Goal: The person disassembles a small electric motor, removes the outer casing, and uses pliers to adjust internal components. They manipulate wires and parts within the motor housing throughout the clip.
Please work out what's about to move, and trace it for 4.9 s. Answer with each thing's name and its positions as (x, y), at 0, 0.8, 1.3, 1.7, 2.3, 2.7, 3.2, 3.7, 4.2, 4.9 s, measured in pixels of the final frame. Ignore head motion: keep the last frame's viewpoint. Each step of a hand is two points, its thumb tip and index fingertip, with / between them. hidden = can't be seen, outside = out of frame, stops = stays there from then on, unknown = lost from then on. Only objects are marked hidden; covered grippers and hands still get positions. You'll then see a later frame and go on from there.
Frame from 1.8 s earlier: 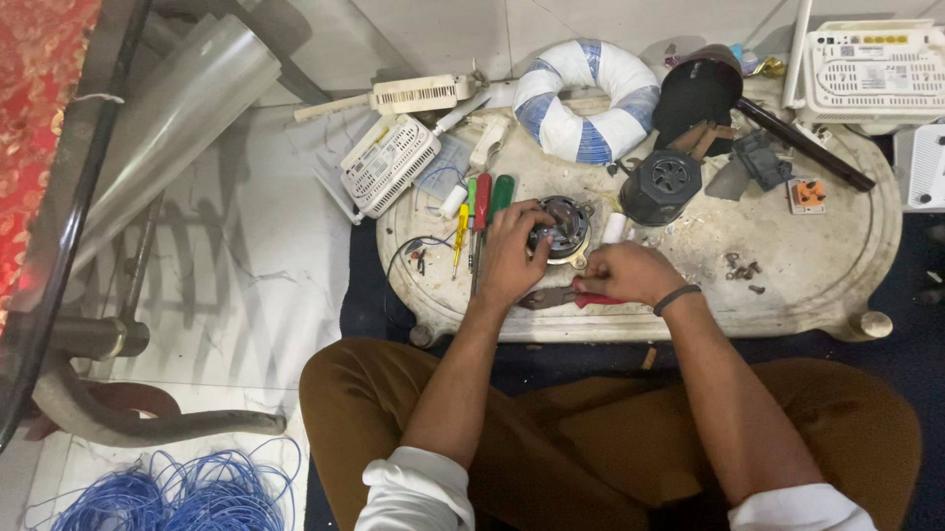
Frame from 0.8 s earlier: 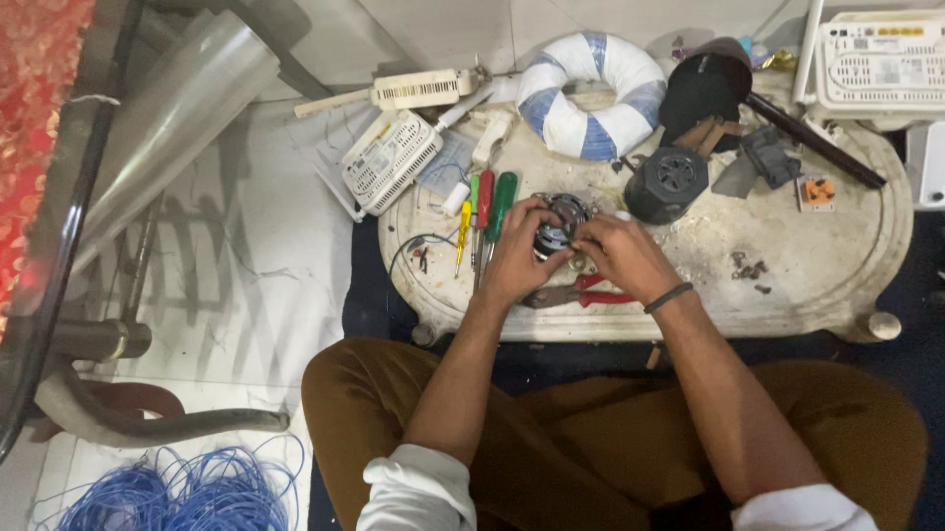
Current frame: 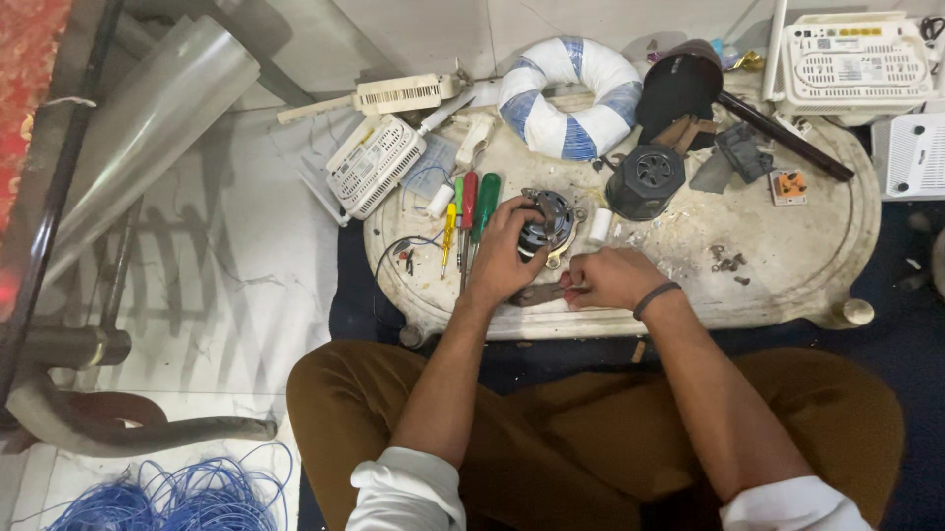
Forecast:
red-handled pliers: (563, 291) (574, 282) (612, 223) (598, 233) (597, 246) (600, 244) (596, 252) (582, 264) (581, 270) (575, 271)
left hand: (545, 251)/(537, 218) (545, 249)/(539, 219) (539, 223)/(533, 221) (554, 235)/(539, 223) (553, 243)/(539, 223) (535, 238)/(536, 218) (546, 244)/(542, 228) (533, 230)/(532, 224) stops
right hand: (571, 306)/(577, 285) (590, 297)/(587, 274) (626, 242)/(624, 218) (613, 249)/(607, 228) (611, 275)/(607, 252) (615, 269)/(616, 253) (606, 282)/(625, 265) (581, 299)/(597, 268) (582, 305)/(590, 242) (576, 301)/(591, 262)

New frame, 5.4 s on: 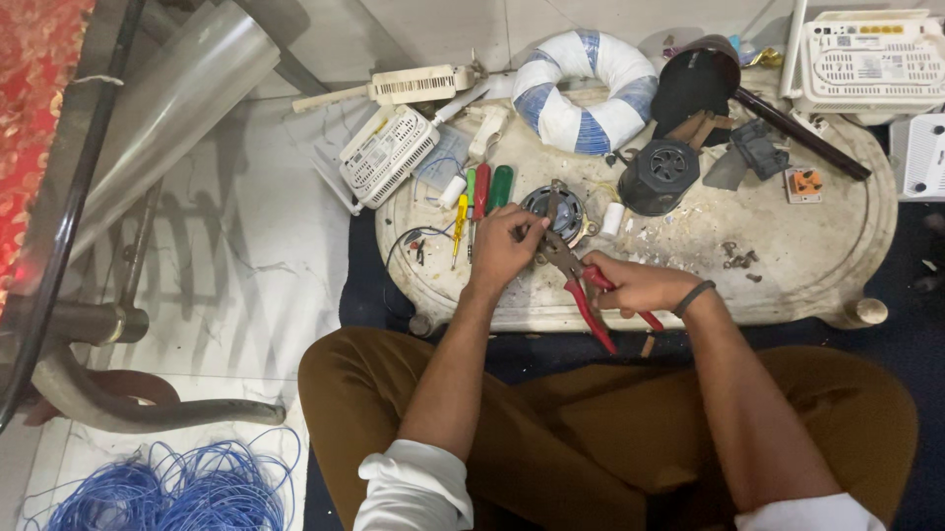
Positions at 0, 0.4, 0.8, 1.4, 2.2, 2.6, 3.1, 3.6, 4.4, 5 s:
red-handled pliers: (580, 276) (580, 273) (578, 270) (586, 271) (594, 270) (598, 266) (613, 259) (609, 251) (586, 250) (588, 252)
left hand: (547, 223)/(540, 225) (549, 224)/(540, 222) (548, 225)/(540, 222) (549, 218)/(551, 176) (551, 226)/(570, 212) (551, 224)/(570, 209) (553, 223)/(561, 209) (555, 217)/(552, 201) stops
right hand: (591, 306)/(584, 285) (584, 288)/(578, 288) (571, 279)/(584, 296) (576, 277)/(589, 292) (590, 270)/(600, 291) (591, 270)/(599, 286) (615, 263)/(613, 276) (615, 277)/(605, 258) (569, 274)/(582, 267) (569, 275)/(595, 265)

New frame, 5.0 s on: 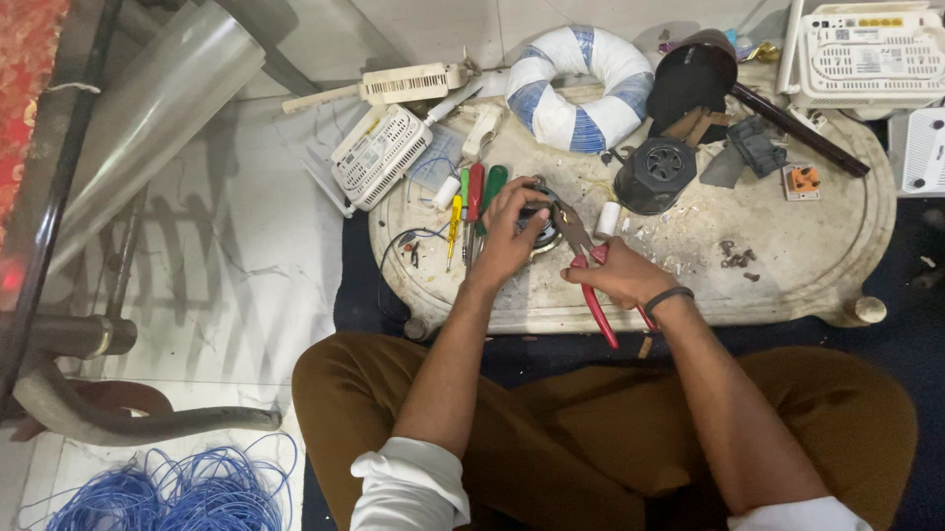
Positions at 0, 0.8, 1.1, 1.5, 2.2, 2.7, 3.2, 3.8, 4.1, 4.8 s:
small round electric motor: (536, 215) (538, 219) (541, 220) (537, 217) (553, 226) (552, 227) (550, 228) (549, 229) (551, 226) (546, 218)
red-handled pliers: (586, 251) (593, 254) (605, 250) (603, 232) (603, 242) (602, 241) (601, 241) (601, 241) (601, 241) (609, 245)
left hand: (546, 216)/(545, 202) (553, 216)/(547, 205) (553, 216)/(548, 205) (545, 210)/(539, 199) (565, 231)/(557, 221) (554, 221)/(558, 211) (552, 223)/(558, 213) (553, 223)/(559, 213) (556, 230)/(556, 208) (564, 251)/(524, 174)
right hand: (567, 275)/(593, 263) (586, 285)/(597, 285) (593, 276)/(606, 277) (591, 228)/(596, 248) (602, 240)/(619, 240) (569, 241)/(576, 231) (571, 238)/(576, 232) (573, 239)/(572, 228) (607, 222)/(607, 207) (601, 284)/(627, 252)

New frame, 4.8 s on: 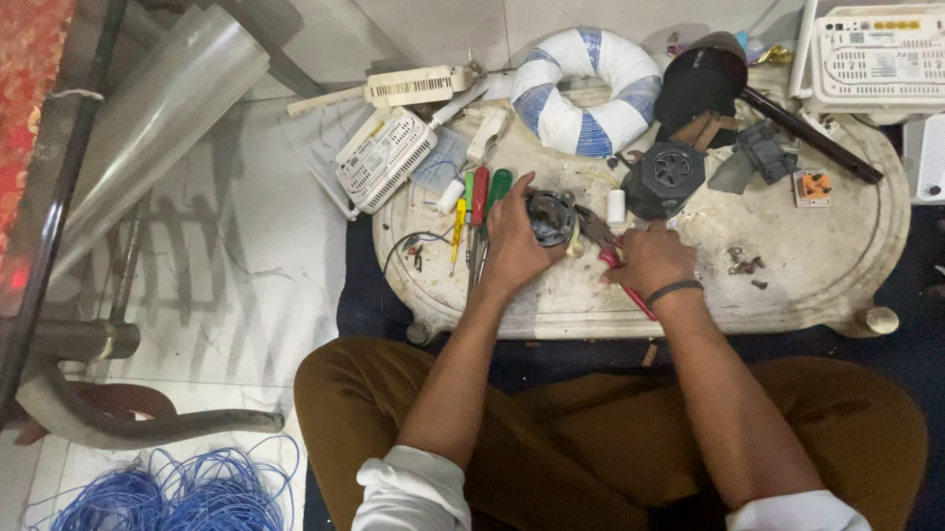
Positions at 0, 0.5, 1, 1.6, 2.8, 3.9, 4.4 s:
red-handled pliers: (613, 248) (618, 235) (615, 226) (607, 236) (600, 251) (595, 260) (594, 258)
left hand: (568, 253)/(528, 176) (568, 257)/(540, 179) (558, 264)/(540, 182) (553, 257)/(544, 192) (549, 247)/(548, 192) (549, 244)/(546, 186) (547, 243)/(542, 182)
right hand: (605, 286)/(631, 254) (613, 256)/(630, 257) (621, 241)/(612, 238) (617, 274)/(634, 262) (627, 284)/(619, 256) (601, 300)/(612, 274) (593, 296)/(616, 277)

